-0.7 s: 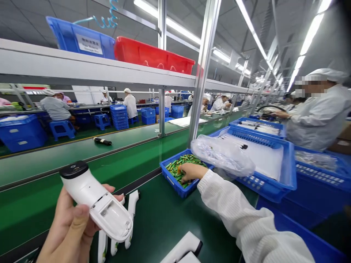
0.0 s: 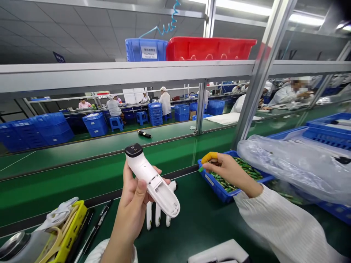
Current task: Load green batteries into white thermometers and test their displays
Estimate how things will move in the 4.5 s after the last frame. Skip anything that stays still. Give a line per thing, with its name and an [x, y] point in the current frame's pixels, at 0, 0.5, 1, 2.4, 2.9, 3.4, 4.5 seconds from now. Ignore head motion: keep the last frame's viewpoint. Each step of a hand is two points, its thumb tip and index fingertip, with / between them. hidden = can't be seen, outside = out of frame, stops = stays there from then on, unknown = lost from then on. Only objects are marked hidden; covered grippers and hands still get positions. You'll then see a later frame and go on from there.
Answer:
white thermometer: [152, 181] [164, 183] [150, 177] [170, 187] [196, 196] [186, 192] [186, 192]
white thermometer: [219, 253] [219, 253] [219, 253] [219, 253] [219, 253] [228, 253] [174, 190]
green battery: [202, 169] hidden hidden [176, 209] hidden hidden hidden
left hand: [146, 172]/[134, 153] [159, 178]/[142, 159] [148, 173]/[134, 158] [166, 178]/[156, 160] [187, 209]/[194, 196] [227, 261]/[226, 247] [173, 176]/[166, 165]
right hand: [203, 165]/[203, 165] [174, 195]/[175, 191] [180, 197]/[170, 190] [204, 162]/[202, 163] [211, 178]/[210, 173] [213, 181]/[213, 178] [202, 158]/[198, 159]

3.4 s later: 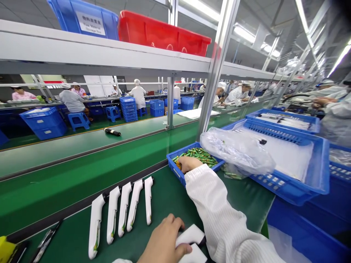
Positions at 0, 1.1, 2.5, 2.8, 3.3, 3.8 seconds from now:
white thermometer: [189, 237] [130, 193] [87, 190] [82, 192] [75, 200] [115, 193]
green battery: hidden [160, 165] [124, 200] [124, 195] [127, 206] [135, 215]
green battery: hidden hidden [138, 193] [120, 206] [125, 215] [130, 220]
left hand: [186, 247]/[187, 233] [128, 180]/[126, 167] [87, 194]/[59, 169] [93, 197]/[59, 172] [93, 209]/[58, 180] [112, 195]/[101, 165]
right hand: [180, 172]/[180, 169] [160, 155]/[158, 156] [148, 195]/[132, 189] [136, 213]/[129, 211] [122, 244]/[130, 206] [138, 212]/[141, 200]

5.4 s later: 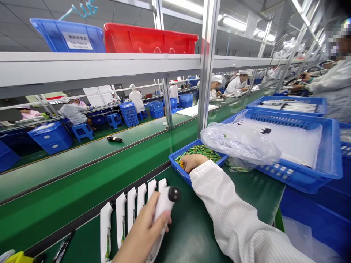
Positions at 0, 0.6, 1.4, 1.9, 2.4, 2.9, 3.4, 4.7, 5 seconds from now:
white thermometer: [161, 218] [131, 193] [124, 196] [106, 197] [93, 200] [91, 203] [91, 201] [121, 191] [157, 171]
white thermometer: [106, 231] hidden hidden hidden hidden hidden hidden hidden [96, 241]
green battery: hidden hidden [147, 195] [137, 199] [126, 203] [126, 206] [122, 201] hidden hidden
green battery: hidden hidden hidden hidden [134, 203] [137, 205] [122, 209] hidden hidden
left hand: [167, 206]/[166, 195] [131, 186]/[130, 176] [126, 196]/[116, 178] [111, 195]/[100, 181] [95, 197]/[86, 180] [97, 200]/[83, 184] [97, 200]/[83, 184] [118, 199]/[103, 175] [108, 217]/[114, 202]
right hand: [189, 173]/[185, 172] [173, 153]/[167, 155] [141, 205]/[139, 194] [132, 206]/[132, 203] [145, 189]/[136, 190] [142, 208]/[128, 205] [135, 211]/[127, 209] [133, 213]/[126, 198] [163, 183]/[164, 187]

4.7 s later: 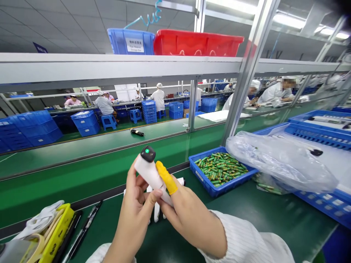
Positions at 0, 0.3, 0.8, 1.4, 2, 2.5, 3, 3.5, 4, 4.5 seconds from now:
white thermometer: [180, 182] [180, 182] [182, 204] [178, 197] [166, 205] [166, 206] [166, 208] [162, 209] [158, 218] [159, 220]
white thermometer: [154, 177] [178, 169] [189, 184] stops
white thermometer: hidden [128, 209] [125, 210] [136, 231] [139, 238] [138, 240] [140, 241] [144, 235] stops
left hand: [155, 182]/[141, 160] [136, 196]/[139, 186] [125, 214]/[127, 205] [141, 219]/[144, 215] [141, 220]/[138, 208] [143, 226]/[147, 218] [143, 223]/[148, 216] [146, 224]/[135, 207] [150, 234]/[134, 210] [147, 233]/[134, 209]
right hand: [161, 198]/[155, 184] [184, 181]/[184, 185] [182, 192]/[180, 190] [176, 189]/[174, 190] [170, 204]/[170, 212] [170, 206]/[169, 213] [170, 207]/[170, 215] [164, 224]/[166, 219] [166, 229]/[158, 219] [166, 232]/[158, 220]

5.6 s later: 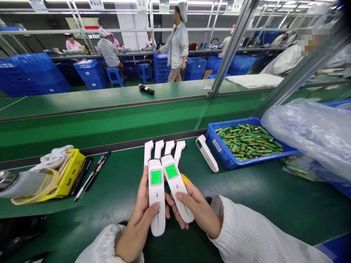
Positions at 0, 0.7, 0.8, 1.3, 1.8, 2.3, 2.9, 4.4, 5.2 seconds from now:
white thermometer: [177, 188] [191, 182] [191, 184] [164, 192] [160, 197] [164, 195] stops
white thermometer: [157, 197] [151, 198] [147, 199] [146, 197] [139, 198] [143, 201] [146, 198] [148, 194] [147, 191]
left hand: [156, 194]/[145, 169] [151, 182]/[149, 168] [155, 183]/[155, 172] [162, 194]/[153, 179] [160, 194]/[148, 183] [163, 198]/[149, 187] [165, 199]/[151, 187] [152, 191]/[152, 174] [149, 188]/[147, 172]
right hand: [174, 190]/[168, 183] [185, 169]/[182, 182] [184, 172]/[180, 186] [164, 203]/[158, 200] [161, 215]/[167, 216] [159, 223]/[162, 227] [159, 227]/[159, 227] [163, 206]/[162, 205] [169, 201]/[162, 200]

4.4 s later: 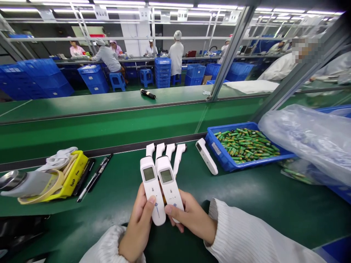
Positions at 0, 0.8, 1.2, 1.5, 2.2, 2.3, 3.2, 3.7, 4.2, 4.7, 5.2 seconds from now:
white thermometer: [169, 187] [169, 188] [161, 207] [151, 139] [148, 130] stops
white thermometer: [207, 156] [207, 156] [207, 156] [207, 156] [201, 144] [201, 143] [185, 184] [190, 183] [180, 186] [177, 190] [177, 190]
white thermometer: [152, 190] [151, 188] [146, 168] [150, 148] [157, 121] stops
white thermometer: [150, 150] [150, 150] [150, 150] [150, 150] [140, 168] [138, 168] [149, 196] [148, 193] [156, 193] stops
left hand: [154, 191]/[153, 175] [151, 188]/[149, 173] [142, 191]/[149, 173] [149, 182]/[155, 173] [149, 180]/[148, 171] [145, 177]/[142, 168] [155, 185]/[158, 187] [152, 181]/[157, 184] [161, 190]/[146, 167] [161, 195]/[147, 170] [160, 194]/[147, 171]
right hand: [164, 206]/[163, 206] [170, 201]/[163, 201] [170, 214]/[155, 204] [164, 146]/[161, 144] [188, 143]/[187, 140] [197, 151]/[195, 148] [184, 175]/[181, 181] [185, 174]/[184, 180] [175, 192]/[173, 188] [179, 194]/[168, 181] [177, 192]/[167, 183]

